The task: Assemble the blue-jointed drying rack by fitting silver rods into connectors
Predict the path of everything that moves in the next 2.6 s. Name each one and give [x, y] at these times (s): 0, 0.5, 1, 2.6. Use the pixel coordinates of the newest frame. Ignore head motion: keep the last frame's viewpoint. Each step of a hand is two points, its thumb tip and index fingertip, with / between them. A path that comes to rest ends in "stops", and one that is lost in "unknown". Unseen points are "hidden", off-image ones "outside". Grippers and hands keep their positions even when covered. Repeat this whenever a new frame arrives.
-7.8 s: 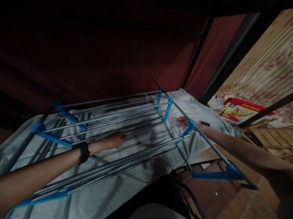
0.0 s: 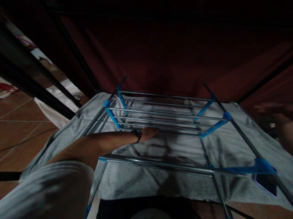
left hand: [152, 133]/[159, 131] [153, 133]/[158, 131] [143, 144]/[143, 145] [123, 132]/[124, 130]
right hand: [261, 110]/[252, 108] [167, 141]/[159, 134] [158, 136]/[152, 134] [127, 133]/[121, 129]

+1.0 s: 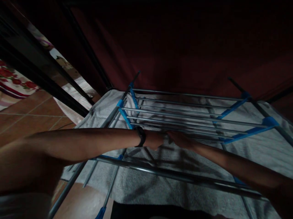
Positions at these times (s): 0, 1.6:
left hand: [159, 147]/[159, 149] [135, 131]/[136, 129]
right hand: [173, 138]/[165, 135] [139, 133]/[133, 129]

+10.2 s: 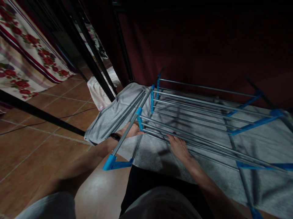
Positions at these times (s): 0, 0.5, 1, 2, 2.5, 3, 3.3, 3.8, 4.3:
blue-jointed drying rack: hidden hidden [190, 128] [189, 128] [189, 127] [186, 123] [186, 123] [191, 121] [194, 121]
silver rod: [199, 140] [199, 140] [199, 140] [199, 140] [199, 140] [199, 140] [199, 140] [199, 140] [189, 128]
right hand: [170, 140]/[166, 136] [161, 138]/[157, 132] [152, 133]/[146, 128] [152, 134]/[145, 127] [151, 136]/[145, 128] [222, 181]/[218, 170] [244, 174]/[246, 169] [270, 174]/[273, 168] outside

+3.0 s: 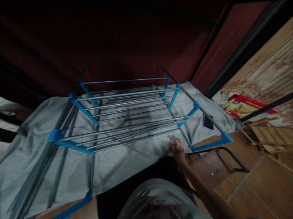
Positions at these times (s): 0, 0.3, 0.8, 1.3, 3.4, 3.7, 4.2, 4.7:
silver rod: [130, 128] [130, 128] [130, 128] [129, 123] [132, 121] stops
right hand: [174, 146]/[170, 140] [181, 132]/[182, 128] [188, 124]/[189, 119] [193, 111]/[193, 105] [192, 110]/[189, 105] stops

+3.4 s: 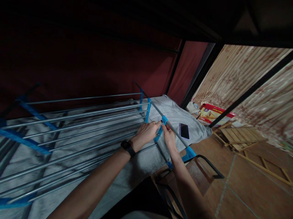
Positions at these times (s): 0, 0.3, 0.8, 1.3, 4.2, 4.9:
silver rod: hidden hidden hidden [92, 164] [85, 166] [87, 160]
left hand: [154, 128]/[161, 124] [153, 128]/[161, 123] [153, 129]/[160, 123] [154, 129]/[160, 123] [150, 138]/[153, 135] [152, 135]/[157, 131]
right hand: [163, 125]/[161, 120] [163, 124]/[161, 121] [162, 124]/[160, 120] [162, 124]/[160, 121] [159, 135]/[157, 126] [156, 135]/[155, 131]

